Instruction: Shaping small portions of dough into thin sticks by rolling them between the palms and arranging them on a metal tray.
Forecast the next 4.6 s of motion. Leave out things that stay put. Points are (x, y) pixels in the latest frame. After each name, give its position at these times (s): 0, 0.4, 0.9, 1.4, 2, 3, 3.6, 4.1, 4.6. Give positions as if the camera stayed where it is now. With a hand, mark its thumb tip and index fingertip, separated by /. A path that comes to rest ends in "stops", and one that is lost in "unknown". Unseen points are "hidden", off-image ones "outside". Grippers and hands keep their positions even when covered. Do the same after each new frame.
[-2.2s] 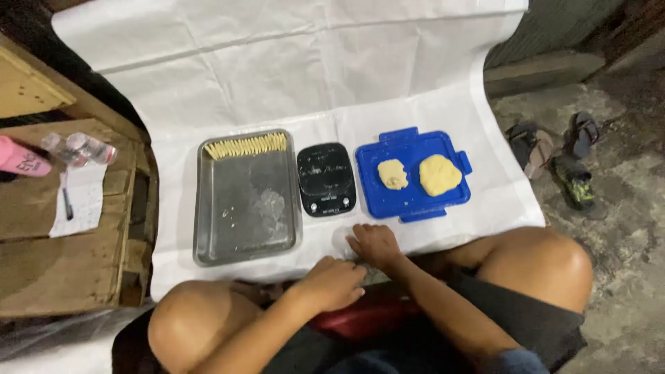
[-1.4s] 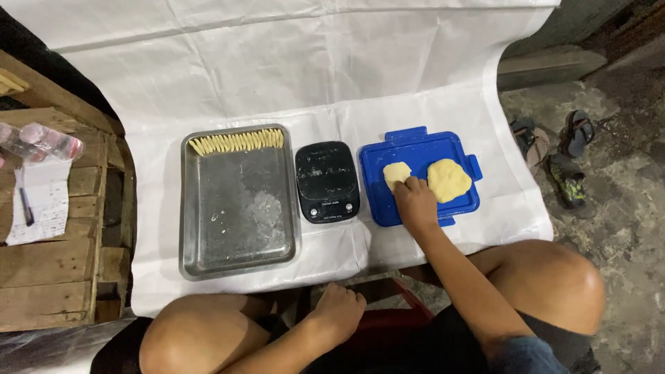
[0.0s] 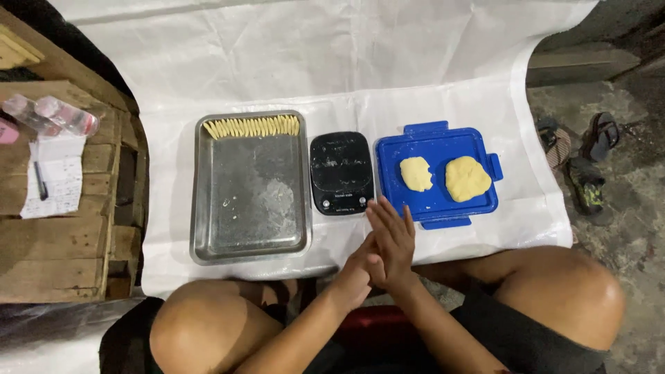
left hand: (376, 242)/(397, 230) (362, 239)/(385, 240) (333, 211)/(355, 245) (360, 229)/(367, 219) (366, 227)/(370, 226) (373, 232)/(372, 235) (365, 228)/(366, 236) (372, 229)/(383, 223) (375, 236)/(381, 236)
right hand: (370, 263)/(365, 209) (382, 264)/(387, 192) (347, 265)/(360, 204) (422, 193)/(437, 185) (413, 184)/(424, 184) (423, 186)/(427, 186) (403, 198)/(405, 196) (371, 231)/(371, 233) (368, 242)/(361, 226)

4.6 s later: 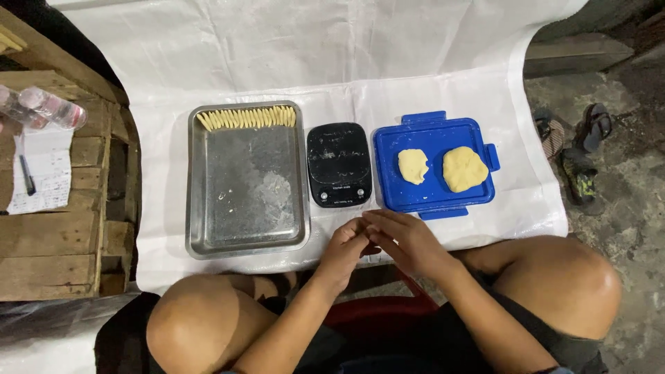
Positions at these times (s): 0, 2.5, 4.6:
right hand: (368, 235)/(361, 219) (421, 198)/(410, 198) (380, 250)/(385, 202)

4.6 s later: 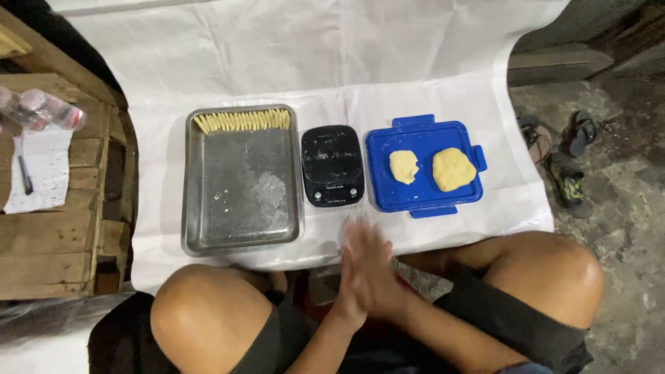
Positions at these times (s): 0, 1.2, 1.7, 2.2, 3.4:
left hand: (346, 279)/(351, 245) (372, 250)/(377, 242) (368, 257)/(373, 264) (341, 228)/(344, 230) (354, 262)/(377, 236)
right hand: (368, 238)/(373, 193) (380, 254)/(376, 254) (378, 263)/(379, 263) (408, 187)/(413, 180) (359, 273)/(351, 231)

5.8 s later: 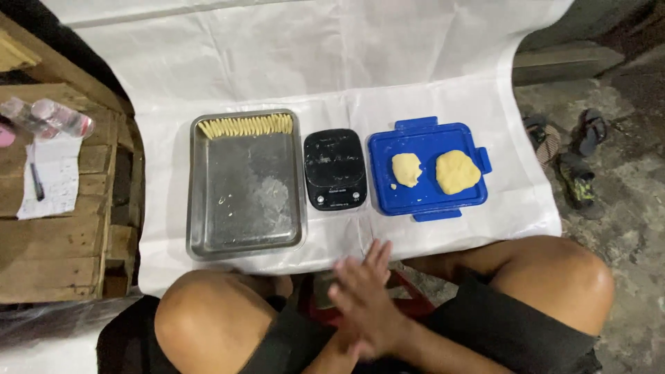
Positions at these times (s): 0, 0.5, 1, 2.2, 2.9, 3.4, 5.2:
left hand: (325, 307)/(360, 250) (344, 261)/(368, 236) (338, 252)/(367, 229) (356, 255)/(375, 238) (325, 243)/(368, 229) (327, 254)/(356, 224) (332, 259)/(376, 252)
right hand: (353, 352)/(334, 281) (353, 289)/(352, 239) (356, 293)/(347, 245) (347, 315)/(344, 257) (352, 279)/(360, 227) (343, 336)/(322, 270) (363, 272)/(363, 224)

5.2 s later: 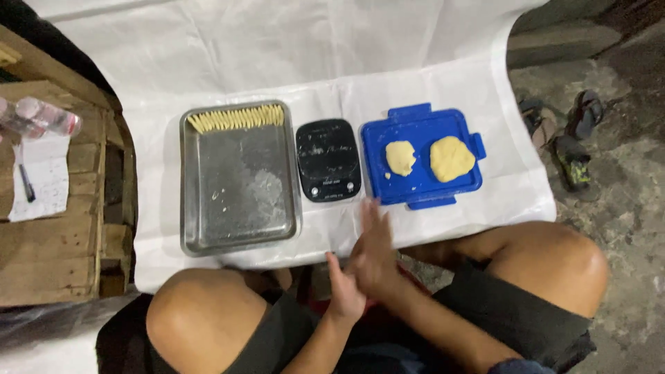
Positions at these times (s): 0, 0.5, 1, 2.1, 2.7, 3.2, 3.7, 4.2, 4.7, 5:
left hand: (330, 251)/(374, 243) (333, 251)/(379, 238) (337, 258)/(369, 233) (340, 249)/(372, 234) (342, 245)/(370, 228) (324, 233)/(371, 220) (325, 241)/(371, 224) (326, 240)/(368, 224) stops
right hand: (359, 263)/(359, 215) (349, 296)/(345, 243) (359, 253)/(366, 211) (358, 257)/(361, 217) (356, 250)/(359, 216) (371, 303)/(370, 245) (344, 313)/(341, 251) (345, 304)/(345, 245) (343, 305)/(341, 249) (345, 301)/(345, 245)

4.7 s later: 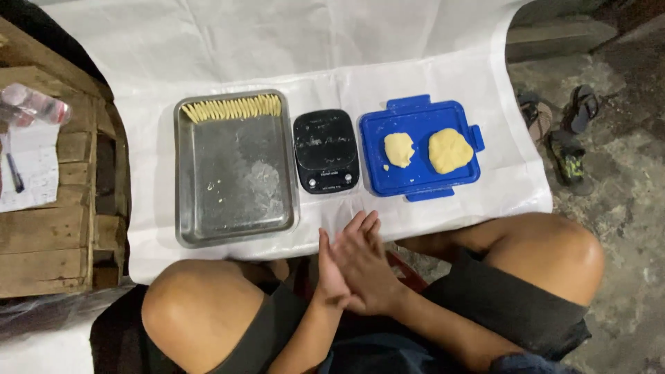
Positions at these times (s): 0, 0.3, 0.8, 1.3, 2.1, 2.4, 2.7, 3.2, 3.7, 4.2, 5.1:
small hand-rolled dough piece: hidden hidden hidden (346, 242) (355, 224) (355, 220) hidden hidden hidden hidden hidden
left hand: (321, 231)/(364, 213) (320, 233)/(361, 214) (311, 228)/(355, 207) (302, 226)/(353, 209) (344, 224)/(360, 213) (362, 224)/(366, 220) (371, 235)/(374, 241) (377, 234)/(378, 248) (383, 242)/(381, 250) (365, 230)/(371, 235) (348, 219)/(358, 226)
right hand: (341, 295)/(337, 239) (342, 292)/(342, 235) (335, 296)/(331, 237) (360, 256)/(366, 209) (365, 234)/(363, 234) (363, 232)/(361, 229) (385, 226)/(374, 215) (385, 236)/(376, 232) (383, 238)/(377, 236) (388, 227)/(385, 224) (388, 163)/(386, 164)

